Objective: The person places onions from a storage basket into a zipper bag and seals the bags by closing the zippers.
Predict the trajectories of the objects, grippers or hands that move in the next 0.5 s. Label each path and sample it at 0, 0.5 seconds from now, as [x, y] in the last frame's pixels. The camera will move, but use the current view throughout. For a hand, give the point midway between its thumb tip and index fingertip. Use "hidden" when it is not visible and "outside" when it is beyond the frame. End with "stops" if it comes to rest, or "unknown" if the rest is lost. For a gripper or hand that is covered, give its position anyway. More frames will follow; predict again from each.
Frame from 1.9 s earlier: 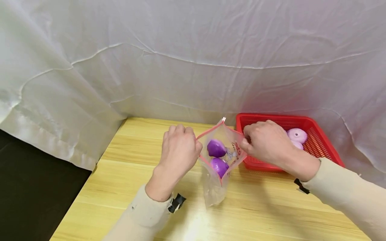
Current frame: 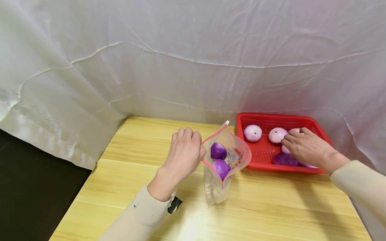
purple onion: [284, 159] [277, 157]
right hand: [287, 148] [279, 152]

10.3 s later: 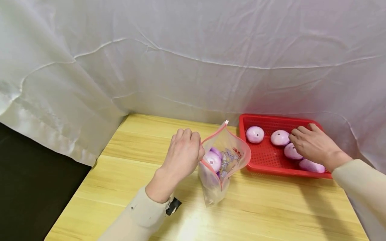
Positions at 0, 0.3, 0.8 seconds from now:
right hand: [297, 141] [299, 145] [286, 144]

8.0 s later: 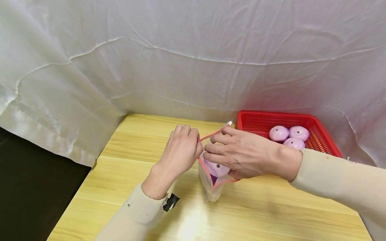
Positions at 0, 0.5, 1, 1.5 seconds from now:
clear zipper bag with pink seal: [214, 174] [215, 169] [216, 164] [221, 162]
left hand: [198, 142] [193, 142] [187, 141] [196, 143]
right hand: [217, 164] [222, 166] [236, 152] [241, 145]

